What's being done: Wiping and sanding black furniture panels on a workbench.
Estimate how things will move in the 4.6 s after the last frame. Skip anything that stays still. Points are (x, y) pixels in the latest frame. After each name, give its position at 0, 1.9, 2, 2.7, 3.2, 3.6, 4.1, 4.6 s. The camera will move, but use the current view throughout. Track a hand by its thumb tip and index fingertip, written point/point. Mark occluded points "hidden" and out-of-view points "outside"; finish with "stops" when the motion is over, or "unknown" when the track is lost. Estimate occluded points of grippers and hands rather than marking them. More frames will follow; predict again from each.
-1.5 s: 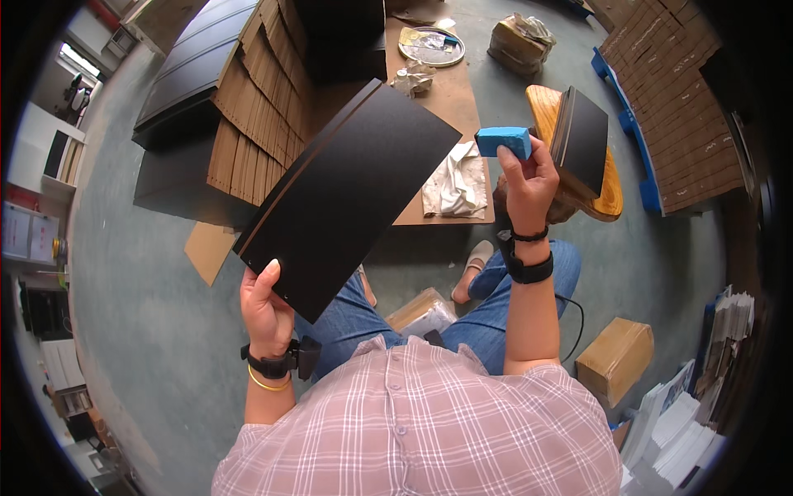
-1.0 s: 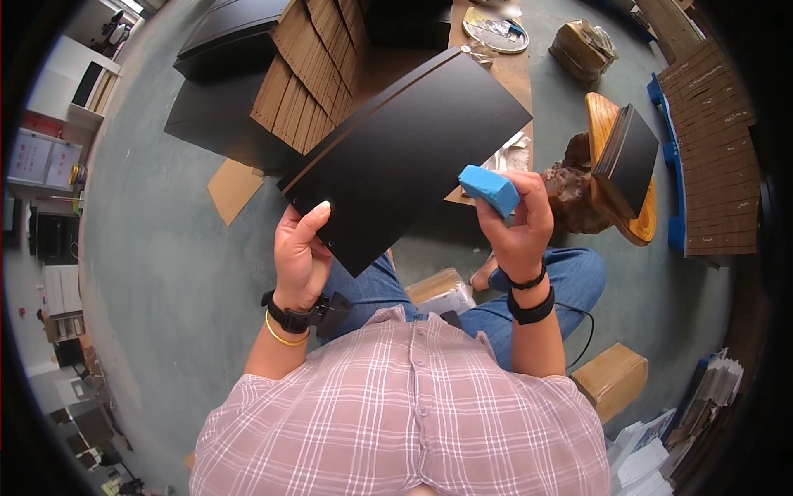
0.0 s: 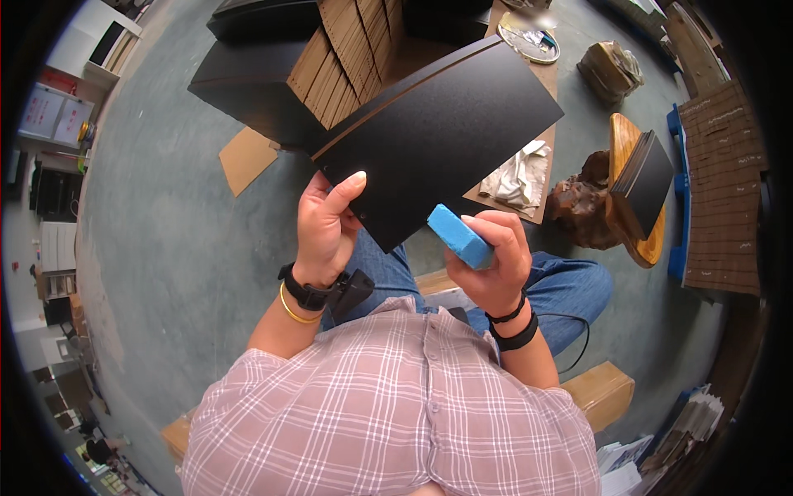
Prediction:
black furniture panel: (436, 134) (412, 125) (413, 122) (553, 135) (664, 188) (652, 185) stops
blue sanding block: (460, 237) (473, 154) stops
left hand: (354, 180)/(353, 157) (359, 165)/(352, 146) (359, 165)/(352, 146) (437, 186)/(442, 172) (412, 200)/(423, 213) (418, 204)/(428, 215) (399, 169)/(409, 179) (303, 101)/(308, 105)
right hand: (450, 248)/(468, 219) (460, 172)/(465, 163) (451, 174)/(453, 164) (558, 195)/(567, 171) (668, 218)/(665, 209) (656, 211)/(654, 205) (653, 212)/(649, 208) (670, 168)/(662, 163)

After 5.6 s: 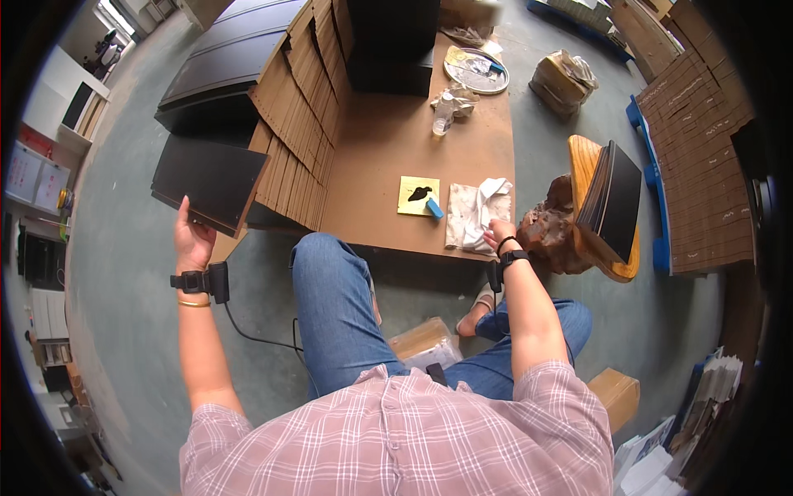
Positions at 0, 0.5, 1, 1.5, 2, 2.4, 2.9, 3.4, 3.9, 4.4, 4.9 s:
black furniture panel: (208, 182) (225, 202) (374, 179) (414, 230) (396, 241) (367, 198) (355, 185) (375, 216) (382, 234) (393, 224) (396, 276)
white wiping cloth: (488, 211) (488, 211) (491, 191) (373, 203) (436, 222) (497, 254) (420, 204) (463, 207) (436, 296) (443, 306) (367, 220)
left hand: (190, 198)/(203, 194) (193, 230)/(205, 215) (363, 204)/(365, 201) (388, 253)/(392, 240) (389, 249)/(391, 240) (352, 203)/(358, 202) (360, 214)/(363, 209) (350, 224)/(361, 221) (360, 234)/(369, 233) (368, 233)/(390, 240) (396, 291)/(423, 315)
right hand: (487, 220)/(487, 218) (482, 232)/(491, 228) (501, 191)/(501, 197) (370, 231)/(363, 197) (433, 212)/(432, 213) (501, 227)/(506, 223) (422, 244)/(428, 217) (473, 192)/(471, 174) (435, 258)/(433, 252) (434, 303)/(437, 292) (379, 271)/(371, 234)

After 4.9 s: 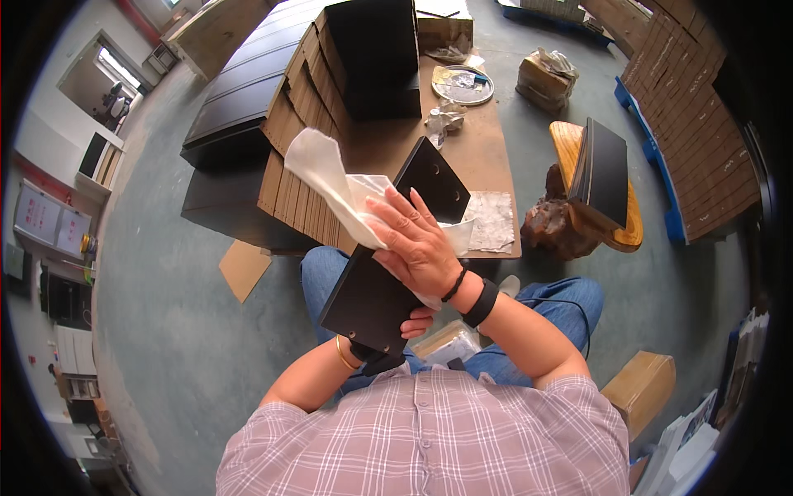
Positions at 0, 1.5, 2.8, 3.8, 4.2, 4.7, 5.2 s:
black furniture panel: (394, 254) (382, 215) (358, 220) (371, 221) (370, 221) (368, 223) hidden
blue sanding block: (441, 215) (441, 215) (441, 222) (424, 147) (417, 149) (422, 142) (423, 140)
white wiping cloth: (357, 198) (450, 286) (497, 210) stops
left hand: (399, 274)/(425, 292) (357, 222)/(370, 225) (333, 237)/(346, 232) (350, 241)/(359, 238) stops
right hand: (380, 252)/(368, 219) (452, 260)/(456, 264) (445, 230)/(453, 217) (430, 150)/(432, 134) (418, 152)/(420, 135) (422, 146)/(426, 132) (421, 144)/(426, 129)

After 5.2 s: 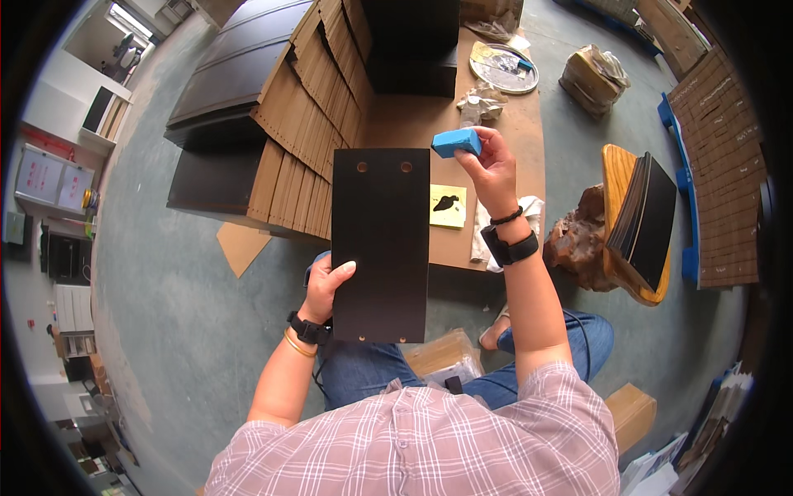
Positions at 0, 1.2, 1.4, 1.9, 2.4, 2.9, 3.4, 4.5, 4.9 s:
black furniture panel: hidden (372, 244) (374, 243) (369, 240) (369, 240) (368, 240) (384, 248) (420, 281) (448, 291)
blue sanding block: (456, 141) (442, 264) (444, 208) (443, 334) (443, 349) (448, 338) (463, 270) (514, 266) (430, 334)
right hand: (455, 153)/(463, 133) (449, 269)/(448, 248) (449, 228)/(453, 205) (455, 337)/(449, 319) (455, 353)/(451, 336) (458, 347)/(454, 328) (477, 279)/(462, 251) (524, 286)/(508, 263) (429, 353)/(435, 329)

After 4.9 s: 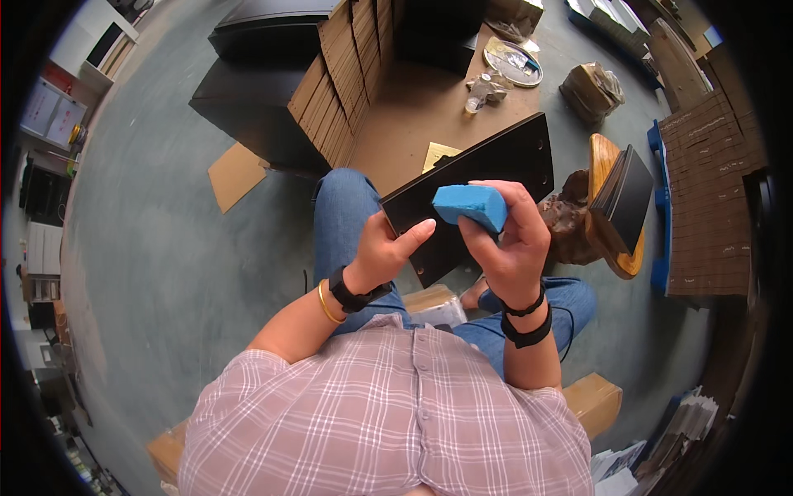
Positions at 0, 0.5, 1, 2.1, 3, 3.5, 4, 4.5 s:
black furniture panel: (477, 186) (483, 196) (475, 213) (462, 229) (459, 232) (486, 217) (505, 224) (517, 226)
blue sanding block: (470, 206) (442, 207) (482, 187) (561, 159) (566, 178) (545, 169) (515, 156) (526, 162)
left hand: (429, 226)/(429, 217) (440, 239)/(438, 229) (440, 240)/(440, 230) (406, 240)/(408, 236) (390, 239)/(399, 225) (391, 225)/(409, 211) (410, 225)/(430, 223) (442, 213)/(417, 174)
right hand: (469, 221)/(481, 190) (437, 221)/(446, 188) (475, 201)/(485, 171) (557, 160)/(564, 158) (559, 181)/(568, 178) (552, 205)/(543, 191) (531, 198)/(501, 163) (529, 187)/(514, 164)

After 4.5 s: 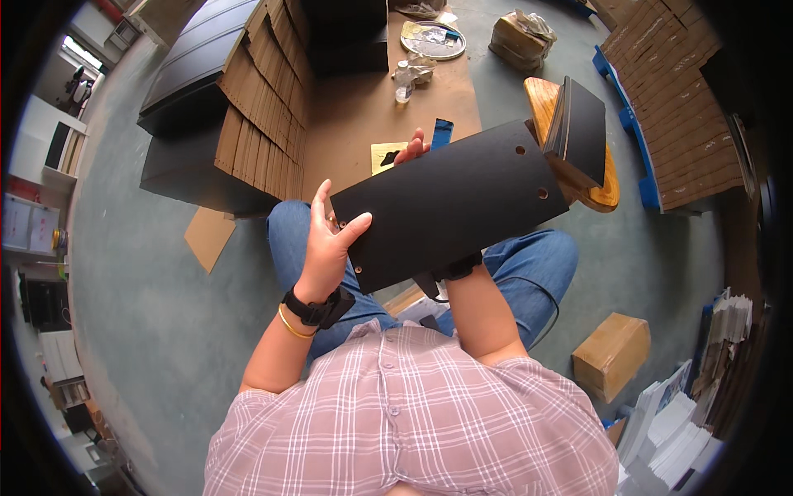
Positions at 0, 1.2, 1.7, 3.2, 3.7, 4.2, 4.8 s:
black furniture panel: (452, 201) (387, 189) (386, 194) (375, 188) (360, 183) (344, 172) (338, 168)
blue sanding block: (441, 134) (466, 177) (482, 121) (465, 90) (424, 164) (422, 203) (432, 244)
left hand: (367, 216)/(341, 186) (356, 222)/(354, 208) (342, 247)/(343, 222) (335, 247)/(332, 226) (325, 235)/(323, 215) (310, 224)/(314, 206) (305, 216)/(309, 201)
right hand: (455, 158)/(429, 141) (480, 176)/(455, 181) (480, 129)/(491, 114) (462, 100)/(472, 83) (427, 181)/(430, 156) (421, 224)/(423, 196) (433, 261)/(429, 235)

